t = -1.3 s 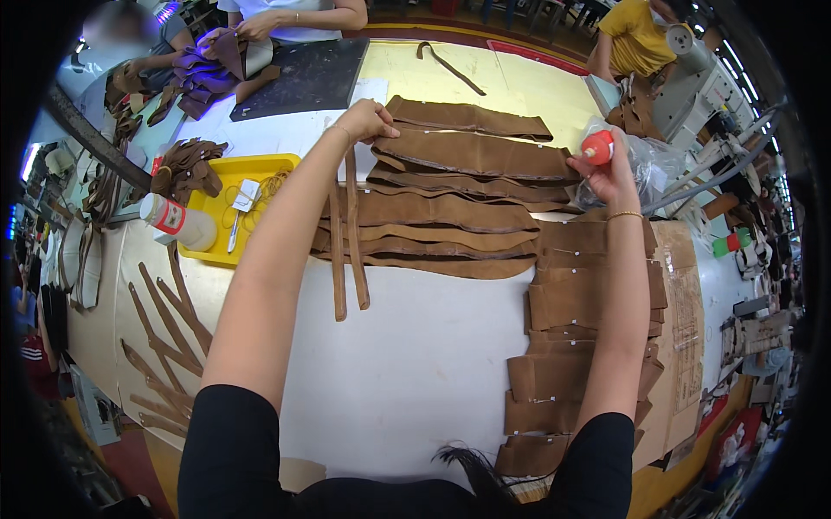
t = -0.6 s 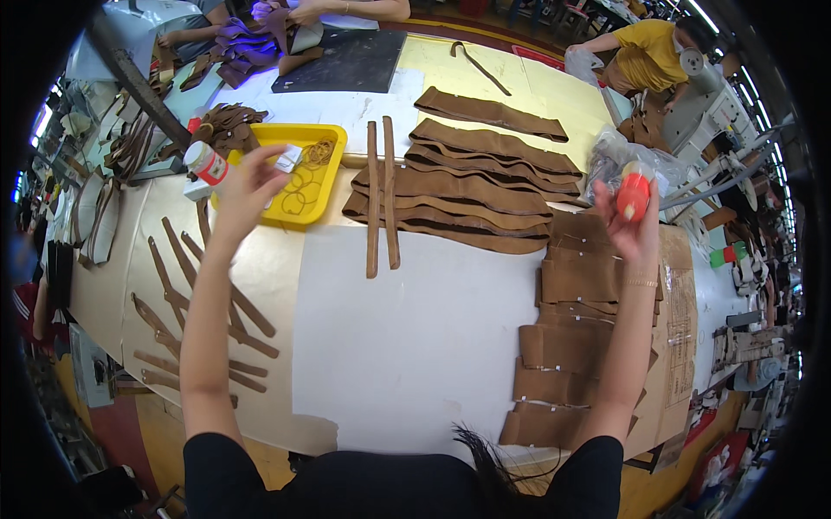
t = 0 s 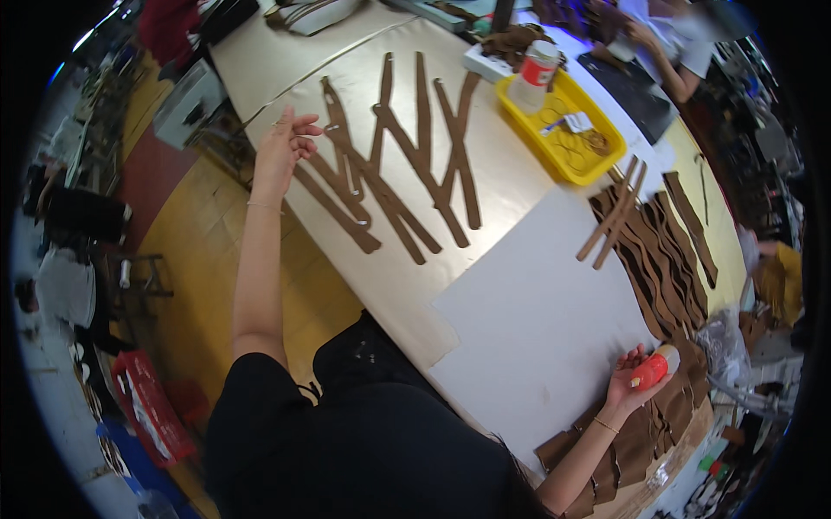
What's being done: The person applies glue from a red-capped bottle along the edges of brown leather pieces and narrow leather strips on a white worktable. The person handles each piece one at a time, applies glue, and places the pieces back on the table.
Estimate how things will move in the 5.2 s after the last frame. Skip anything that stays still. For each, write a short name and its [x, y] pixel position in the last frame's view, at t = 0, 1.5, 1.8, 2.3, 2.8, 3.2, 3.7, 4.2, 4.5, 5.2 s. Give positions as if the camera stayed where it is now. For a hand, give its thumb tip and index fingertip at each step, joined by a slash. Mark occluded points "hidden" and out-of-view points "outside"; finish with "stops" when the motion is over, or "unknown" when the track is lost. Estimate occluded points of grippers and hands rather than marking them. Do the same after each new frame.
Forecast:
narrow brown leather strip: [336, 180] [336, 180] [336, 180] [336, 180] [336, 180] [336, 180] [336, 180] [333, 178] [332, 179] [552, 138]
narrow brown leather strip: [332, 184] [332, 184] [332, 184] [332, 184] [332, 184] [332, 184] [332, 184] [330, 181] [328, 181] [572, 153]
left hand: [288, 109]/[312, 120] [256, 146]/[267, 146] [255, 151]/[266, 150] [230, 164]/[241, 162] [240, 159]/[245, 156] [257, 148]/[273, 155] [311, 152]/[315, 153] [292, 129]/[278, 129] [294, 123]/[285, 113] [557, 5]/outside
right hand: [671, 374]/[649, 353] [662, 375]/[643, 352] [663, 375]/[643, 352] [664, 374]/[645, 350] [663, 375]/[645, 351] [662, 376]/[645, 352] [662, 376]/[645, 352] [661, 375]/[644, 352] [659, 376]/[644, 351] [653, 373]/[639, 351]

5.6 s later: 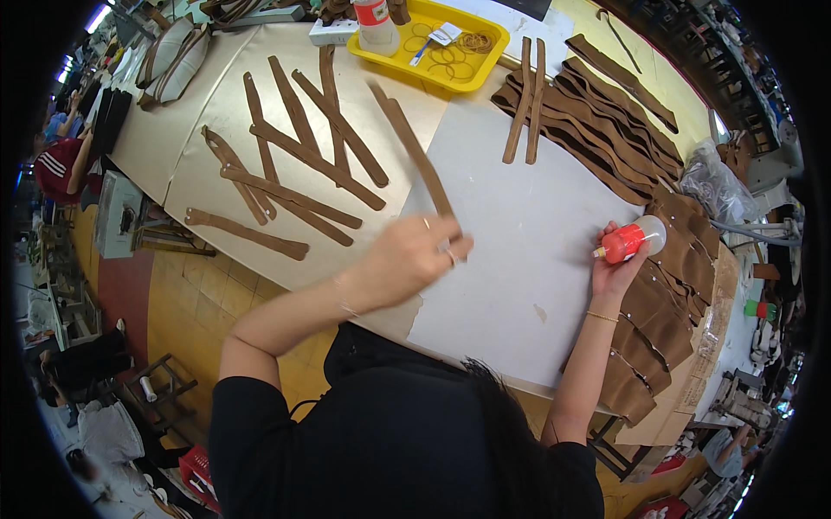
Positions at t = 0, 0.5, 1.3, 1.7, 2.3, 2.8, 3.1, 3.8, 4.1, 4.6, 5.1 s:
red-capped glue bottle: [631, 240] [632, 240] [618, 222] [677, 266] [618, 191] [635, 162] [619, 149] [618, 156] [626, 161] stops
narrow brown leather strip: [417, 158] [431, 214] [503, 213] [568, 240] [531, 256] stops
narrow brown leather strip: [425, 161] [441, 216] stops
left hand: [452, 258]/[464, 242] [393, 131]/[386, 116] [534, 191]/[543, 144] [536, 288]/[539, 279] [497, 339]/[485, 357] [553, 209]/[568, 196] [551, 209]/[565, 191] [554, 208]/[566, 192] [552, 210]/[566, 193] [553, 213]/[565, 190] [544, 228]/[565, 188]
right hand: [649, 243]/[625, 224] [649, 243]/[624, 224] [665, 222]/[582, 209] [713, 272]/[656, 249] [643, 188]/[609, 177] [621, 156]/[621, 157] [598, 147]/[608, 148] [595, 158]/[610, 156] [608, 156]/[614, 159] stops

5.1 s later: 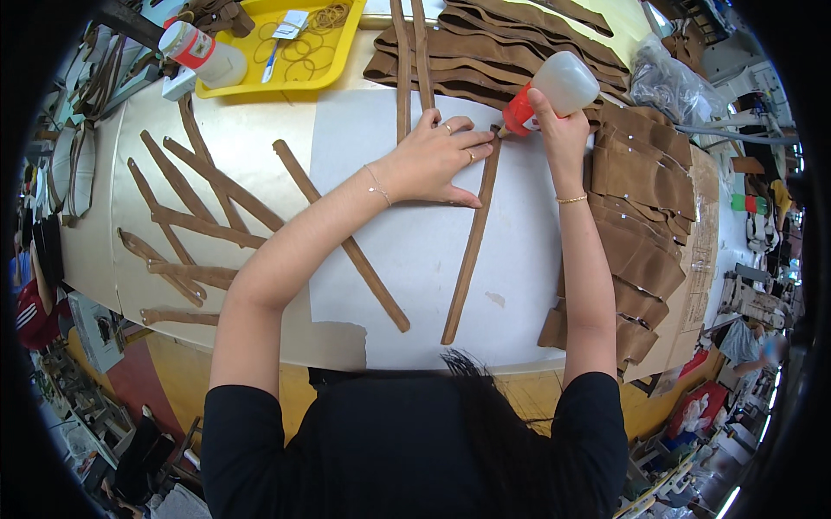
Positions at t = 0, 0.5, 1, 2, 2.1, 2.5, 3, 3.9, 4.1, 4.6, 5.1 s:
red-capped glue bottle: [552, 93] [544, 120] [535, 161] [544, 192] [542, 193] [540, 197] [549, 193] [530, 225] [524, 240] [513, 272] [508, 300]
left hand: [476, 202]/[488, 146] [474, 202]/[489, 145] [470, 203]/[487, 145] [448, 289]/[463, 250] [448, 293]/[462, 250] [450, 311]/[464, 248] [448, 325]/[462, 248] [444, 322]/[465, 243] unknown
right hand: [530, 90]/[539, 94] [523, 118]/[531, 121] [513, 167]/[518, 163] [520, 197]/[527, 187] [517, 199]/[524, 188] [513, 203]/[521, 193] [536, 192]/[536, 183] [502, 235]/[512, 223] [495, 251]/[505, 237] [483, 289]/[497, 265] [477, 319]/[498, 286]

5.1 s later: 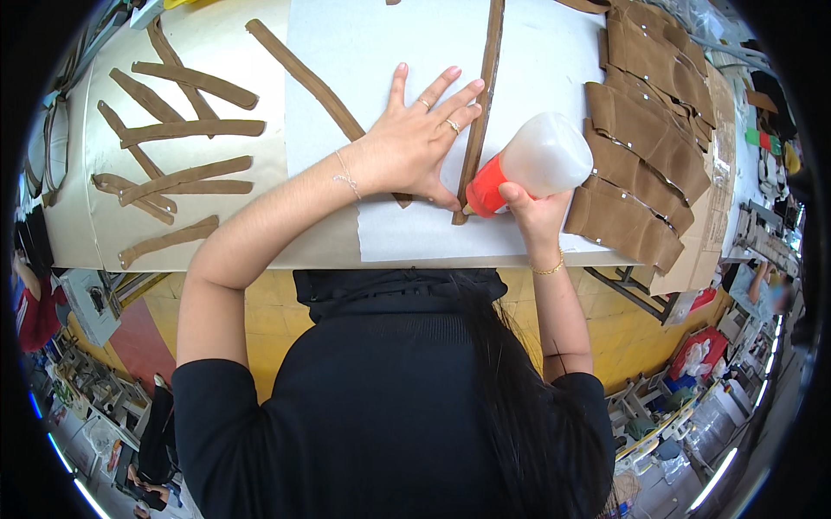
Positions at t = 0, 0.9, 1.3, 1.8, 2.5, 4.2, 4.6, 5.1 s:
red-capped glue bottle: [531, 163] [669, 152] [645, 123] [633, 121] [630, 121] [621, 127] [624, 123] [634, 120]
narrow brown leather strip: [484, 99] [484, 99] [484, 99] [475, 102] [500, 84] outside stops
left hand: [446, 201]/[470, 107] [463, 64]/[466, 36] outside [485, 4]/outside [528, 2]/outside outside unknown
right hand: [496, 184]/[516, 152] [699, 182]/[657, 130] [679, 142]/[641, 104] [664, 135]/[631, 103] [660, 135]/[626, 104] [649, 141]/[609, 109] [651, 138]/[610, 105] [663, 136]/[617, 100]

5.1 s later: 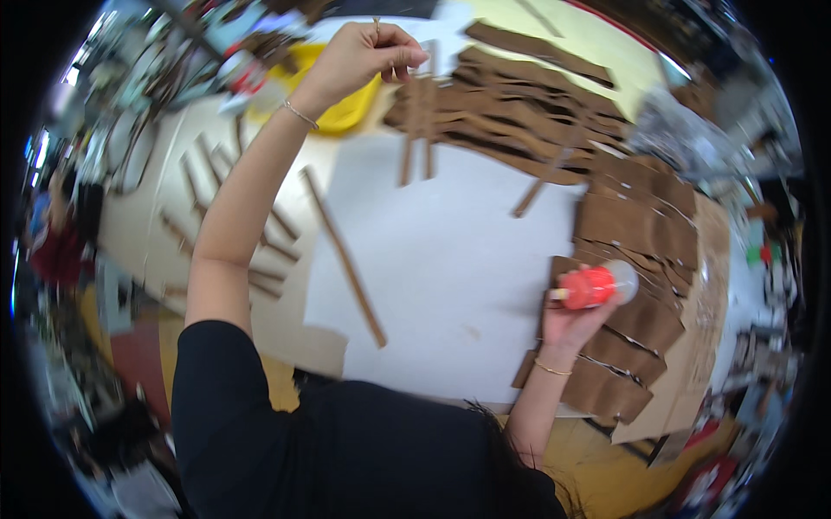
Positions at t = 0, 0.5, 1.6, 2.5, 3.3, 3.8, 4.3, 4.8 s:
red-capped glue bottle: [597, 285] [604, 283] [455, 147] [403, 148] [406, 106] [378, 103] [390, 93] [391, 100]
narrow brown leather strip: [344, 256] [340, 261] [404, 285] [411, 282] [403, 248] stops
left hand: [419, 55]/[413, 62] [357, 256]/[351, 222] [401, 255]/[395, 215] [405, 256]/[395, 215] [384, 212]/[369, 179] [388, 220]/[368, 179] [408, 252]/[367, 178] [408, 262]/[368, 179]
right hand: [623, 297]/[585, 268] [628, 293]/[597, 263] [431, 162]/[444, 146] [377, 178]/[395, 152] [377, 115]/[398, 110] [351, 117]/[378, 105] [363, 104]/[384, 100] [365, 111]/[387, 107]

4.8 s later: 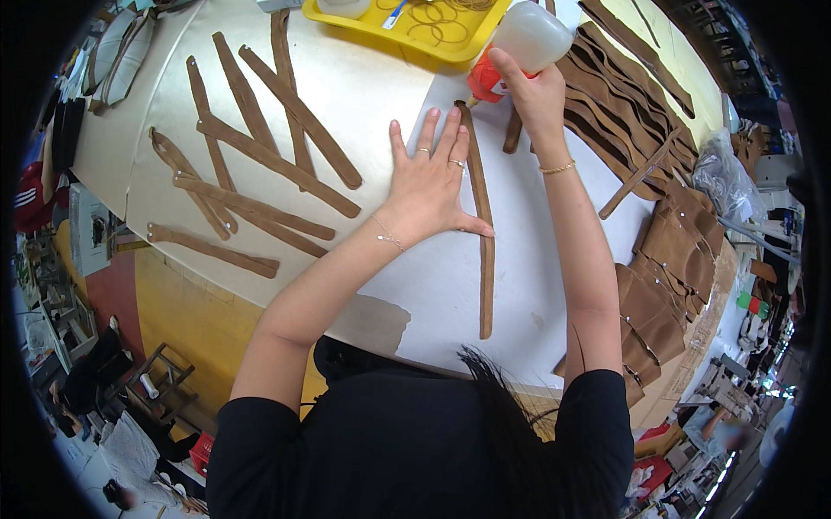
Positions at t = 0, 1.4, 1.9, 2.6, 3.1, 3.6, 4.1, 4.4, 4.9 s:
red-capped glue bottle: [519, 51] [514, 108] [521, 147] [640, 178] [563, 188] [547, 180] [542, 199] [546, 209] [552, 205]
left hand: [486, 235]/[457, 127] [486, 231]/[460, 124] [483, 230]/[460, 123] [476, 235]/[469, 144] [469, 295]/[485, 251] [470, 306]/[488, 265] [472, 302]/[488, 264] [479, 298]/[483, 238] [479, 314]/[480, 235]
right hand: [492, 53]/[502, 53] [483, 120]/[498, 107] [487, 165]/[506, 142] [672, 180]/[621, 153] [537, 197]/[540, 179] [510, 194]/[523, 175] [504, 214]/[521, 192] [514, 221]/[523, 202] [519, 217]/[528, 198]

